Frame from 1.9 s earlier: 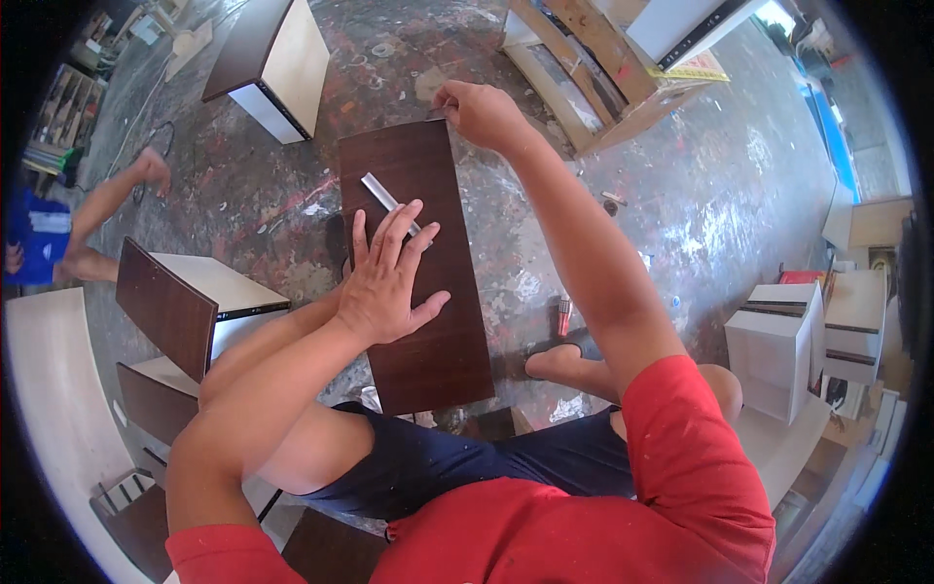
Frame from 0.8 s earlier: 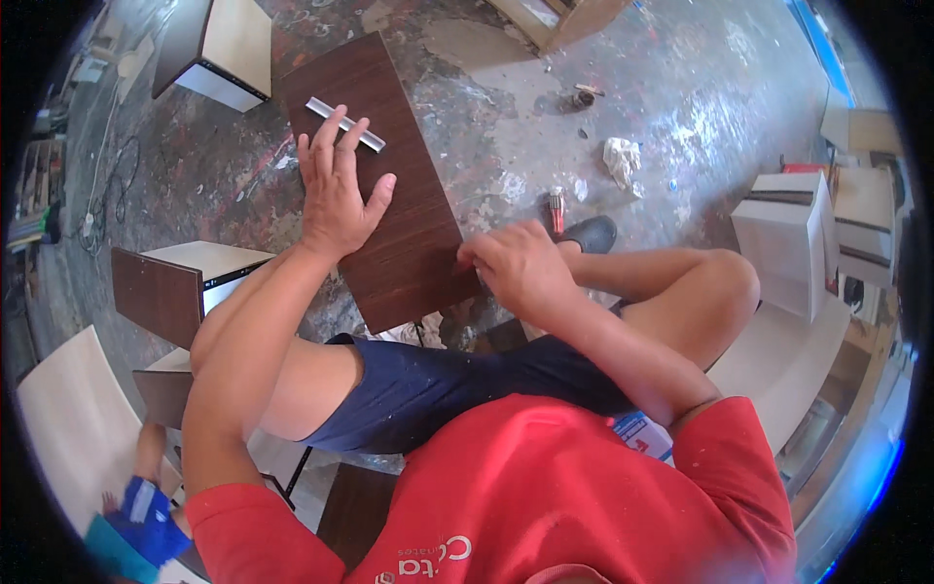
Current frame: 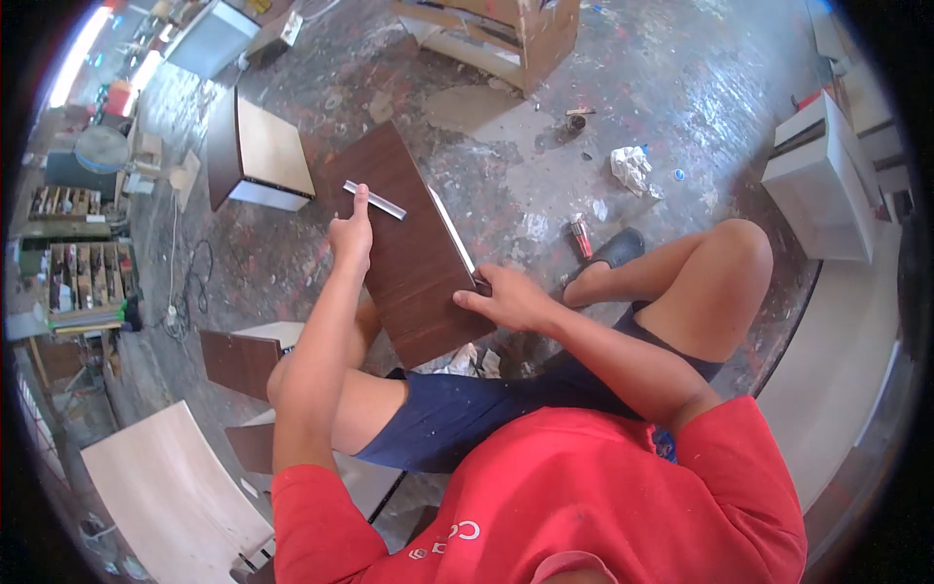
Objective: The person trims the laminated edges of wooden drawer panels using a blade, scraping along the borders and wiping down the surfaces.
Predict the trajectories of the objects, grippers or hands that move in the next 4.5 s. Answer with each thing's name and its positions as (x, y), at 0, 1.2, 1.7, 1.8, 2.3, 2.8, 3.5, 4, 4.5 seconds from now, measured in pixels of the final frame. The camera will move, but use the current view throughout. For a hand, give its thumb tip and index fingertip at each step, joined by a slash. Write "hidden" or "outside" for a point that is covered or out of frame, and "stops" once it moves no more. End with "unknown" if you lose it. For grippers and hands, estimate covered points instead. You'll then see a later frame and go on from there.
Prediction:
drawer with dark brown front: (404, 245) (421, 175) (441, 160) stops
small flat scraping blade: (479, 280) (389, 312) (544, 167) (541, 167) (538, 170) (540, 167) (507, 235) (503, 241) (507, 246)
left hand: (366, 184)/(352, 219) (480, 130)/(452, 141) (499, 124)/(467, 130) stops
right hand: (457, 297)/(480, 286) (395, 294)/(387, 311) (551, 160)/(549, 156) (546, 160)/(545, 156) (543, 160)/(545, 156) (542, 162)/(544, 156) (512, 230)/(517, 223) (506, 240)/(512, 232) (507, 241)/(512, 235)

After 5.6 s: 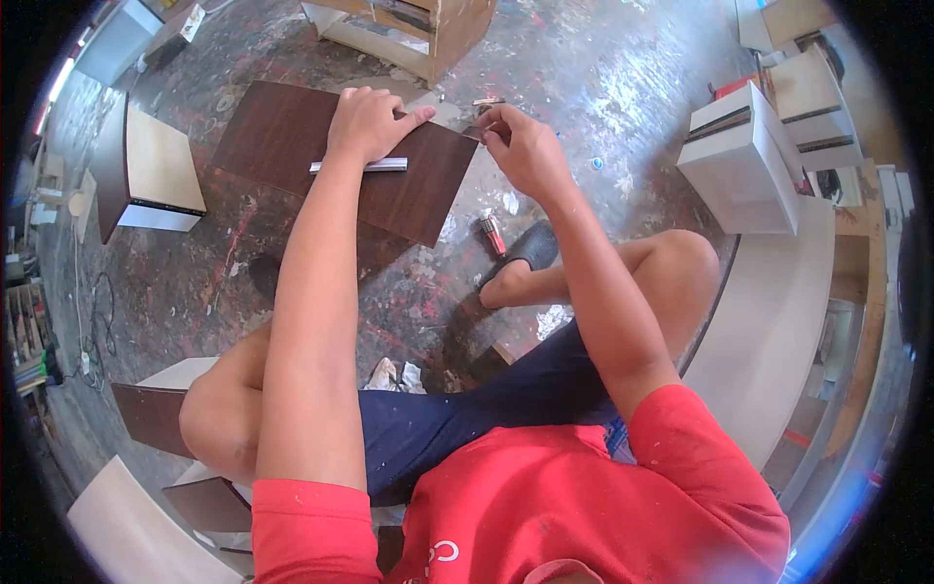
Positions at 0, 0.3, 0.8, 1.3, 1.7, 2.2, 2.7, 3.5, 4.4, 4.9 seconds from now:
drawer with dark brown front: (346, 158) (346, 158) (346, 158) (343, 159) (341, 160) (340, 163) (323, 184) (298, 208) (292, 212) (300, 213)
small flat scraping blade: (477, 131) (473, 139) (474, 142) (433, 231) (432, 297) (414, 283) (436, 307) (407, 139) (290, 100) (311, 129)
left hand: (431, 111)/(392, 120) (433, 112)/(393, 117) (433, 114)/(394, 115) (430, 111)/(390, 116) (412, 94)/(389, 104) (308, 178)/(315, 177) (300, 204)/(321, 203) (274, 203)/(235, 228) (280, 219)/(236, 238) (283, 214)/(238, 234)
right hand: (490, 133)/(490, 125) (488, 140)/(488, 131) (485, 144)/(486, 134) (452, 224)/(449, 215) (437, 306)/(430, 283) (438, 293)/(418, 291) (433, 323)/(437, 308) (406, 140)/(415, 145) (288, 92)/(287, 86) (310, 132)/(309, 125)

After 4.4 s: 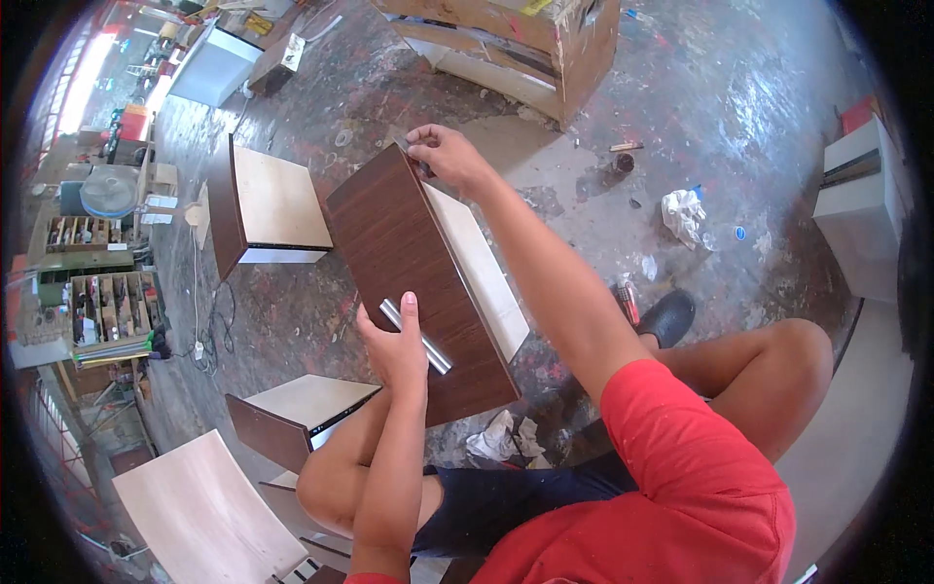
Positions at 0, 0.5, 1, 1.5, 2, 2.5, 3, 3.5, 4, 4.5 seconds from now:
drawer with dark brown front: (425, 282) (434, 280) (427, 274) (438, 275) (448, 269) (449, 269) (449, 271) (450, 271) (442, 269) (437, 264)
small flat scraping blade: (416, 156) (442, 195) (516, 344) (505, 189) (412, 120) (414, 119) (418, 120) (451, 212) (539, 404) (550, 377)
left hand: (412, 294)/(367, 300) (415, 289)/(369, 296) (413, 278)/(371, 287) (410, 282)/(370, 293) (420, 283)/(378, 292) (422, 282)/(380, 291) (421, 281)/(379, 291) (420, 281)/(379, 292) (406, 281)/(371, 288) (377, 297)/(390, 292)
right hand: (412, 148)/(410, 139) (441, 200)/(439, 189) (517, 351)/(515, 338) (506, 195)/(506, 180) (420, 114)/(409, 111) (422, 112)/(416, 108) (429, 116)/(417, 112) (464, 199)/(456, 198) (551, 400)/(549, 394) (567, 383)/(557, 370)

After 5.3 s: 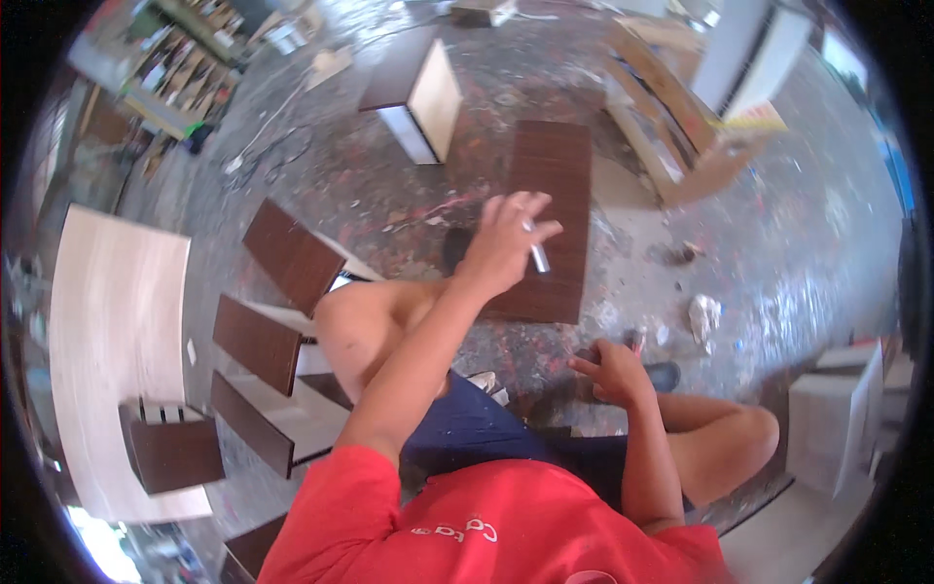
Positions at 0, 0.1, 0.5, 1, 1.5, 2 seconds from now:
silver metal drawer handle: (534, 245) (539, 248) (489, 167) (282, 270) (294, 276) (290, 279)
small flat scraping blade: (584, 361) (590, 358) (594, 357) (585, 355) (586, 339) hidden
left hand: (525, 235)/(546, 216) (533, 232)/(549, 228) (478, 182)/(477, 172) (284, 262)/(278, 266) (298, 255)/(287, 255) (511, 152)/(503, 176)
right hand: (573, 365)/(592, 362) (578, 364)/(598, 359) (596, 382)/(597, 365) (583, 367)/(587, 357) (577, 332)/(584, 343) (555, 295)/(543, 305)

